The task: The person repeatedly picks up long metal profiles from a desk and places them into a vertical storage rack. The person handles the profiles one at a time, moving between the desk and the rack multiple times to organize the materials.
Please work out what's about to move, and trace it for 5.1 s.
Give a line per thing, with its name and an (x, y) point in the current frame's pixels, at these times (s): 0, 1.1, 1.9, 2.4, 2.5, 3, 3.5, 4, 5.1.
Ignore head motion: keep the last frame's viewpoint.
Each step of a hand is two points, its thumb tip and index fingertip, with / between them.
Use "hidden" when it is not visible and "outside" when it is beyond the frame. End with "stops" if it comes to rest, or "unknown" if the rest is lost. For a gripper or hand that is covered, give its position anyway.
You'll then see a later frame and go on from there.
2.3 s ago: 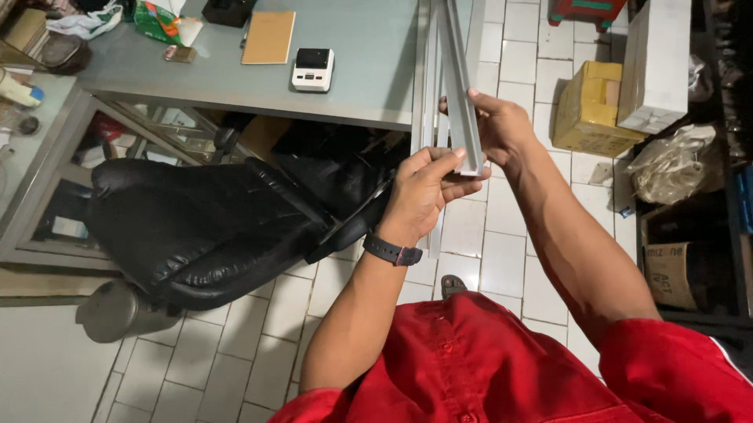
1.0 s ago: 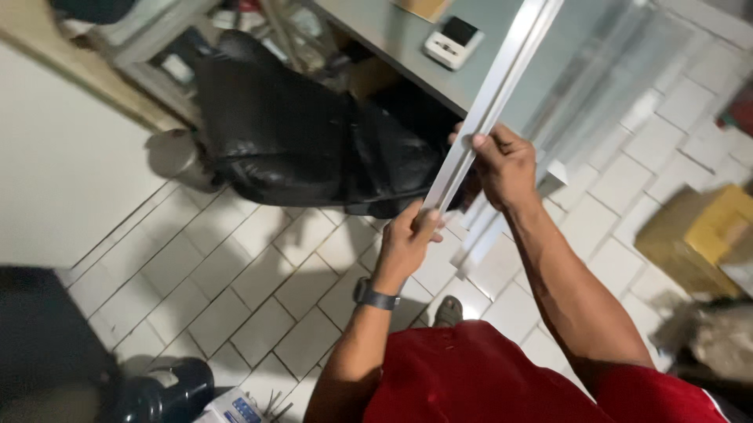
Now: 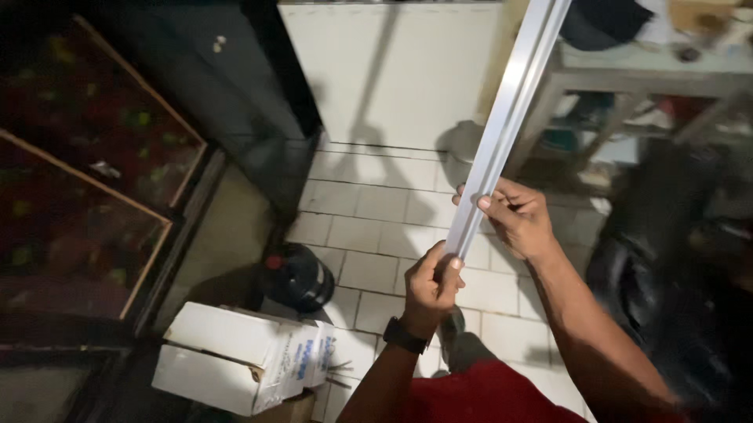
long silver aluminum profile: (504, 127) outside outside outside outside outside (388, 19) (384, 16) hidden
left hand: (455, 267)/(452, 248) (319, 21)/(315, 15) outside (373, 10)/(373, 10) (374, 14)/(375, 16) (380, 21)/(373, 25) (381, 31)/(376, 35) (380, 20)/(377, 26) (417, 82)/(419, 87)
right hand: (478, 204)/(475, 181) outside outside outside outside (378, 10)/(383, 13) (381, 23)/(385, 23) (380, 19)/(386, 18) (439, 106)/(446, 115)

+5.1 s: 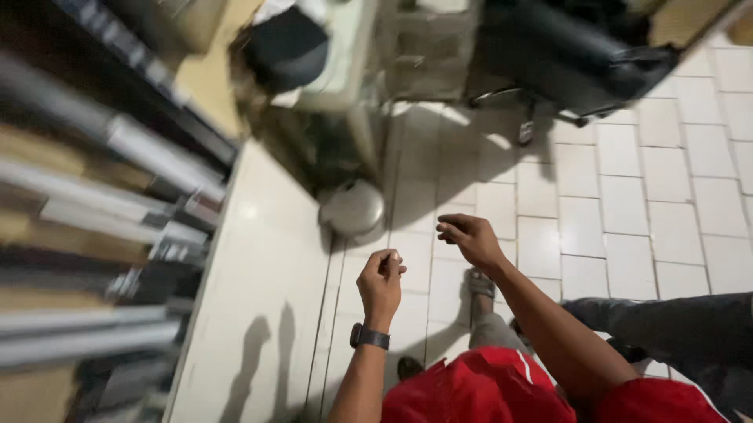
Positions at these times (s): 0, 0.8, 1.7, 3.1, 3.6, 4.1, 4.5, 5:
left hand: (395, 262)/(396, 260) (701, 71)/(682, 62) outside outside outside outside outside outside
right hand: (440, 231)/(440, 226) (734, 86)/(726, 86) outside outside outside outside outside (747, 12)/(740, 8)

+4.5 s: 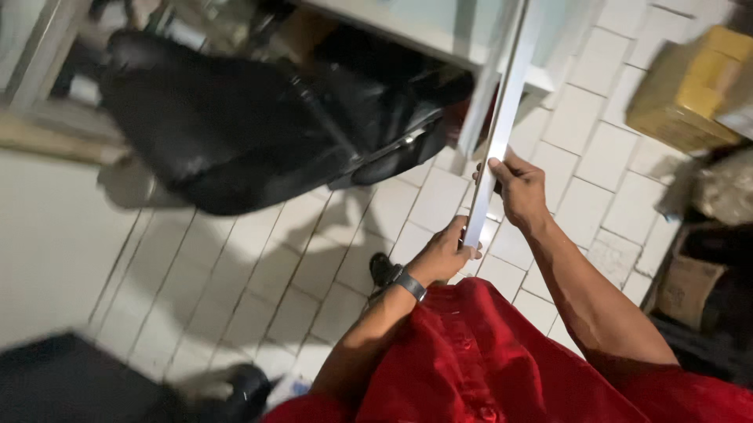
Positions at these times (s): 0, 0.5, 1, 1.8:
pair of silver aluminum profiles: (506, 114) (211, 164) outside outside
left hand: (475, 257)/(475, 234) (330, 272)/(327, 247) (156, 350)/(148, 340) (14, 353)/(17, 342)
right hand: (489, 166)/(489, 156) (299, 192)/(306, 181) (58, 347)/(41, 330) (8, 333)/(3, 325)

